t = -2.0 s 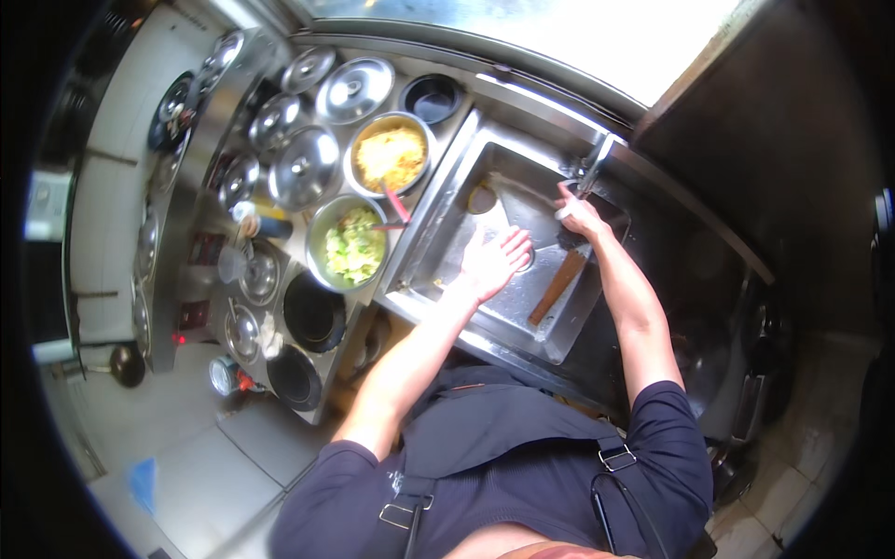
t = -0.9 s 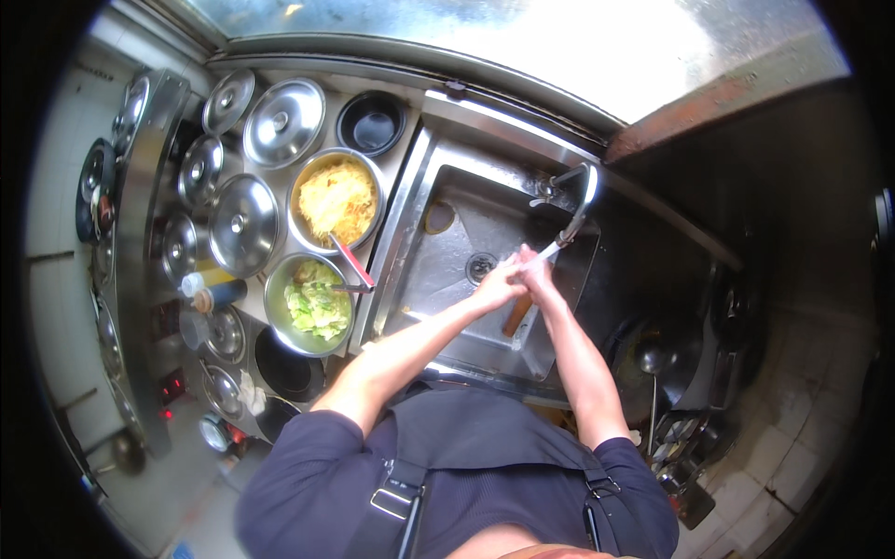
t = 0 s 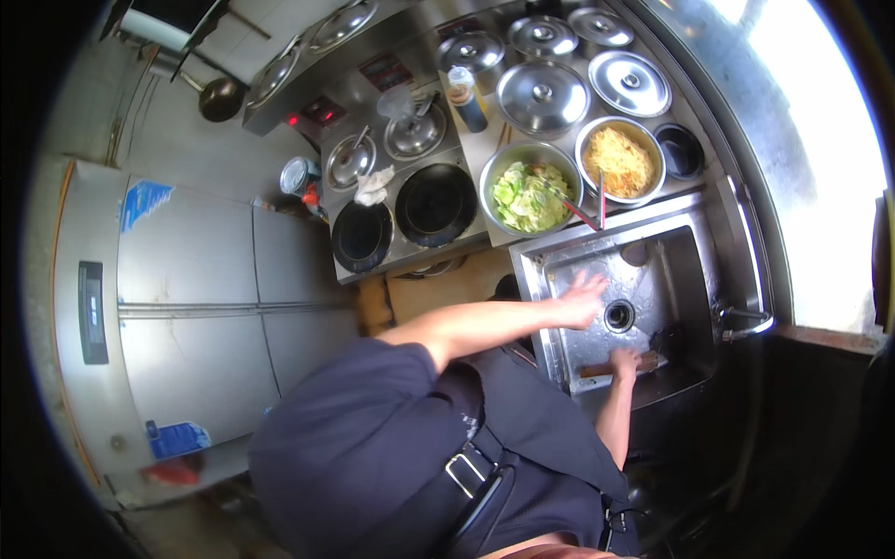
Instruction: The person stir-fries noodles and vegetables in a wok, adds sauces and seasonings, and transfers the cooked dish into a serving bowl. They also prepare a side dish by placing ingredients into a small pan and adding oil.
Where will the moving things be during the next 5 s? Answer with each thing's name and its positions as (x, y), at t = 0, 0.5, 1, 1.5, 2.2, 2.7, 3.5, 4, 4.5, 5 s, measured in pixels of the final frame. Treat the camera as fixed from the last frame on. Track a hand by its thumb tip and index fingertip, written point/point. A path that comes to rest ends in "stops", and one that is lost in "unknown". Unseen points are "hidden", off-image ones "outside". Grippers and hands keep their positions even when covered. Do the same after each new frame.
black wok: (636, 500) (636, 500) (636, 500) (636, 500) (636, 500) (633, 501) (633, 498) (617, 504) (622, 505) (640, 482)
long-handled steel ladle: (600, 520) (600, 520) (600, 520) (600, 520) (600, 520) (605, 507) (598, 533) (604, 553) outside (593, 533)
white wiping rag: (372, 187) (377, 182) (419, 239) (442, 428) outside stops
left hand: (585, 320)/(597, 308) (378, 202)/(370, 185) (426, 231)/(436, 235) (440, 426)/(438, 421) (487, 447)/(497, 444) (577, 507)/(578, 503) (573, 499)/(578, 495) (571, 505)/(576, 497) (562, 503)/(568, 497) (577, 486)/(579, 483)
right hand: (615, 358)/(622, 350) (590, 362)/(603, 359) (433, 289)/(450, 278) (440, 413)/(453, 417) (437, 551)/(438, 551) (547, 534)/(571, 535) outside outside outside outside/(569, 553)

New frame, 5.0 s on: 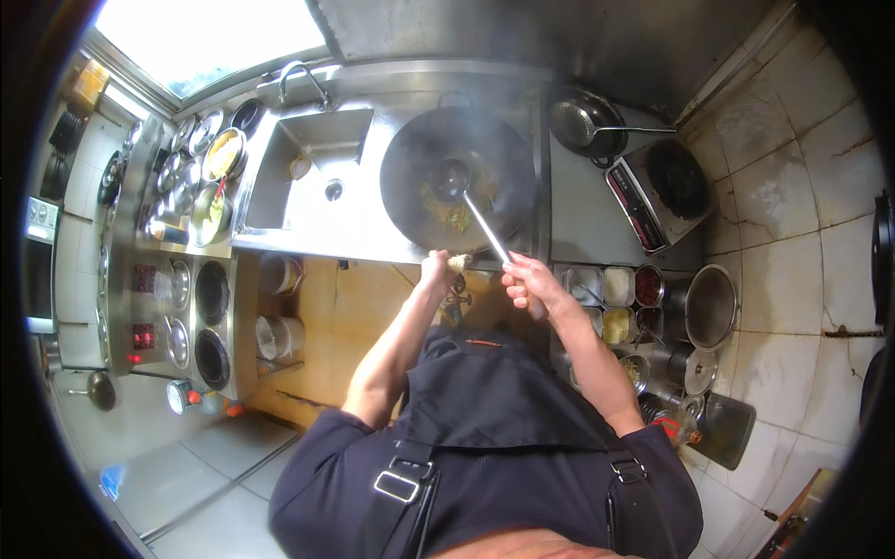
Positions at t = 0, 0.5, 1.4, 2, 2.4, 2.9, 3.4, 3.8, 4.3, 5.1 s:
long-handled steel ladle: (488, 232) (514, 238) (319, 137) (309, 147) (342, 143) (476, 249) (483, 231) (471, 229) (478, 233) (478, 233)
left hand: (447, 255)/(449, 254) (450, 252)/(456, 258) (270, 282)/(274, 281) (277, 232)/(284, 231) (290, 173)/(299, 172) (339, 103)/(341, 107) (343, 113)/(342, 105) (413, 333)/(425, 326) (734, 536)/(767, 520) unknown
right hand: (509, 272)/(504, 263) (538, 286)/(537, 268) (322, 145)/(319, 150) (314, 156)/(313, 161) (350, 178)/(348, 187) (430, 293)/(470, 282) (448, 291)/(475, 267) (474, 303)/(485, 281) outside unknown

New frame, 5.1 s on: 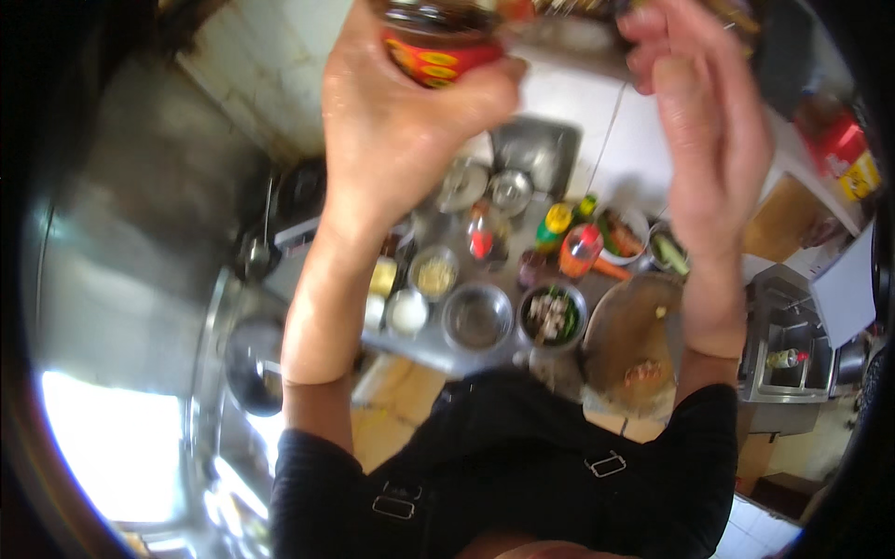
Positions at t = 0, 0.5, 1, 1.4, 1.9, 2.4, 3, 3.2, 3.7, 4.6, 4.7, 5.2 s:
glass sauce jar with red label: (441, 39) (428, 347) (395, 393) (357, 452) (325, 434) (286, 415) (271, 400) (267, 404) (274, 441) (281, 440) (282, 436) (327, 397)
red jar lid: (446, 233) (408, 345) (482, 326) (477, 313) stops
metal sauce spoon: hidden (395, 246) (395, 246) (401, 243) (335, 271) (224, 427) (229, 389) (235, 379) (270, 379) (335, 293) (379, 272) (406, 237)
left hand: (500, 85)/(472, 38) (456, 350)/(441, 324) (419, 399)/(393, 379) (381, 444)/(358, 437) (340, 431)/(315, 425) (295, 417)/(276, 406) (277, 397)/(261, 395) (272, 398)/(261, 400) (279, 434)/(267, 438) (291, 437)/(278, 430) (294, 436)/(280, 428) (349, 393)/(327, 383)
right hand: (628, 76)/(628, 7) (403, 350)/(408, 321) (473, 308)/(479, 308) (402, 259)/(414, 252) (362, 260)/(357, 257) (258, 420)/(253, 416) (242, 368)/(245, 372) (248, 358)/(250, 362) (280, 375)/(275, 376) (352, 303)/(351, 301) (387, 278)/(386, 278) (484, 312)/(487, 294)

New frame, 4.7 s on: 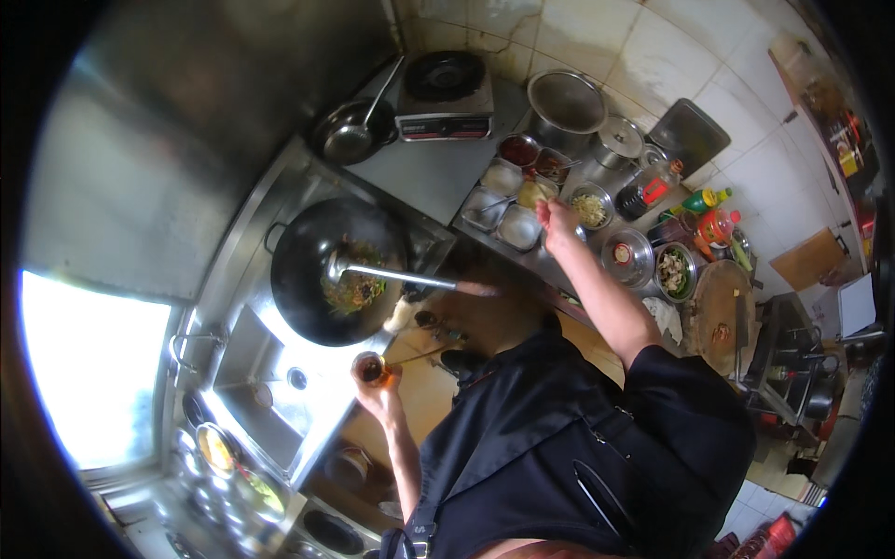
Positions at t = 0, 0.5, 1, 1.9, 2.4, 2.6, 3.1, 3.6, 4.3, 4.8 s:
long-handled steel ladle: (403, 277) (403, 277) (403, 277) (403, 277) (403, 277) (403, 277) (403, 277) (403, 277) (403, 277) (405, 250)
white wiping rag: (666, 316) (666, 316) (666, 316) (666, 316) (666, 316) (663, 314) (655, 308) (634, 307) hidden hidden
glass sauce jar with red label: (371, 370) (503, 313) (588, 264) (593, 258) (634, 265) (642, 268) (806, 96) (805, 104) hidden hidden
red jar lid: (622, 253) (620, 254) (615, 253) (637, 236) (696, 235) (715, 237) (840, 93) hidden hidden hidden
metal sauce spoon: (536, 189) (561, 165) stops
left hand: (395, 370)/(369, 358) (531, 311)/(500, 297) (609, 275)/(588, 251) (607, 275)/(595, 250) (646, 270)/(649, 243) (659, 247)/(663, 235) (821, 110)/(809, 73) (829, 101)/(812, 84) (499, 381)/(488, 376) (462, 379)/(460, 378)
right hand: (547, 197)/(543, 197) (617, 256)/(621, 240) (609, 265)/(617, 246) (647, 225)/(632, 227) (681, 248)/(671, 235) (700, 244)/(687, 227) (662, 317)/(672, 307) (647, 312)/(649, 311) (532, 298)/(516, 264) (478, 236)/(451, 224)

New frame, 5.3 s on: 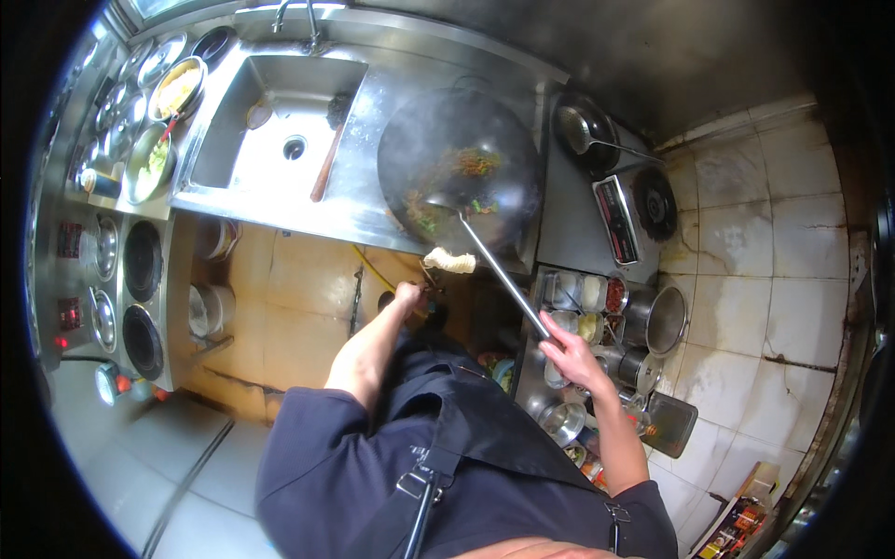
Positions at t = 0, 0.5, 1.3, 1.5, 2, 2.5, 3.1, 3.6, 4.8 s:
black wok: (460, 170) (460, 170) (457, 171) (460, 182) (452, 204) (458, 174) stops
long-handled steel ladle: (495, 268) (490, 236) (510, 274) (520, 249) (600, 219) (525, 205) (313, 71) (304, 121) (472, 182)
folded beige pot-holder cloth: (450, 260) (450, 260) (442, 255) (439, 259) (428, 319) (449, 259) stops
left hand: (423, 283)/(424, 292) (399, 294)/(402, 295) (434, 239)/(436, 238) (425, 248)/(428, 241) (417, 284)/(415, 268) (439, 244)/(439, 247) (207, 270)/(211, 265) (230, 195)/(236, 190) (390, 138)/(412, 146)
right hand: (544, 340)/(546, 306) (543, 298)/(541, 268) (533, 334)/(537, 300) (543, 321)/(550, 287) (603, 325)/(609, 286) (544, 285)/(544, 251) (327, 86)/(326, 91) (352, 153)/(338, 157) (423, 276)/(449, 243)

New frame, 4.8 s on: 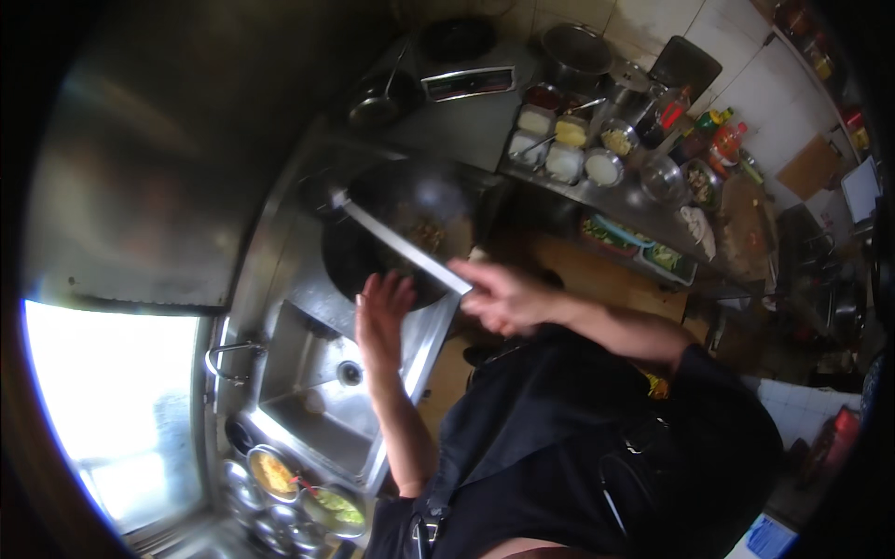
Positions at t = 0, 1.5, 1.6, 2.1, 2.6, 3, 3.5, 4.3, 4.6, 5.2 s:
long-handled steel ladle: (399, 245) (523, 213) (532, 213) (565, 208) (572, 218) (582, 190) (571, 175) (578, 175) (588, 168) (587, 162)
small steel seasoning spoon: (533, 148) (541, 137) (537, 141) (566, 130) (583, 148) (589, 131) (550, 118) (591, 124) (583, 122) (582, 117)
left hand: (352, 302)/(362, 281) (564, 236)/(542, 236) (571, 234)/(549, 235) (591, 236)/(576, 229) (599, 244)/(584, 239) (608, 217)/(595, 213) (598, 200)/(586, 198) (602, 194)/(589, 195) (608, 190)/(597, 189) (604, 176)/(597, 185)
right hand: (472, 305)/(450, 273) (544, 152)/(540, 149) (539, 154)/(535, 151) (564, 141)/(561, 139) (587, 151)/(581, 155) (592, 133)/(587, 136) (550, 124)/(545, 124) (596, 126)/(592, 130) stops

